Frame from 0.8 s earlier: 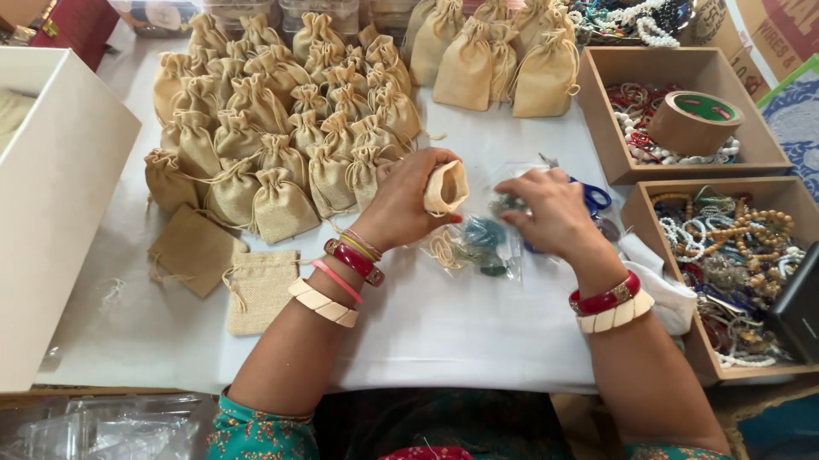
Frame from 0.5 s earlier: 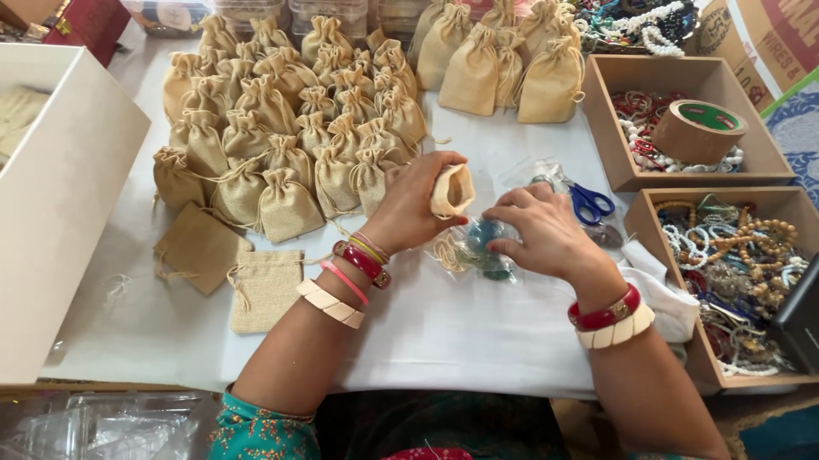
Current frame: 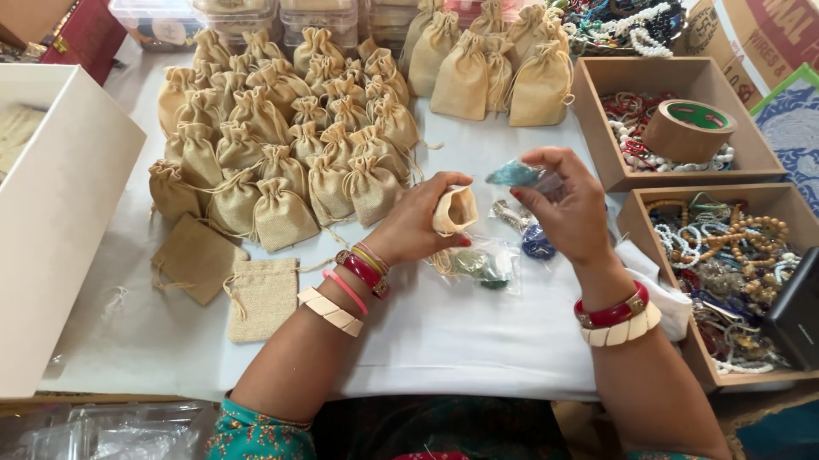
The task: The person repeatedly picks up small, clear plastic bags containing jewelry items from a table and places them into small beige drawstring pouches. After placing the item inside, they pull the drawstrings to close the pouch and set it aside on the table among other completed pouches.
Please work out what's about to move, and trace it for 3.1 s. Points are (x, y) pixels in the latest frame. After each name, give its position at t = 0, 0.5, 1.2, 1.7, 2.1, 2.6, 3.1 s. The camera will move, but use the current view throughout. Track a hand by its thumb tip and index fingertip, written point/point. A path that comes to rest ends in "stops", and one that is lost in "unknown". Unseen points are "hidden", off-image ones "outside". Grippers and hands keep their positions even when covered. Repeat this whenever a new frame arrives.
small beige drawstring pouch: (452, 213) (450, 223) (447, 246) (454, 240) (470, 203) (466, 211) (453, 211)
clear plastic bag with teal jewelry: (517, 175) (470, 217) hidden hidden hidden hidden hidden
left hand: (469, 244)/(468, 180) (470, 254)/(472, 194) (465, 275)/(493, 213) (476, 219)/(489, 198) (478, 220)/(487, 174) (459, 193)/(475, 192) (447, 183)/(462, 186)
right hand: (511, 191)/(525, 164) (485, 214)/(476, 213) (467, 267)/(456, 238) (477, 222)/(471, 212) (482, 204)/(490, 184) (478, 219)/(487, 190) (482, 216)/(486, 195)

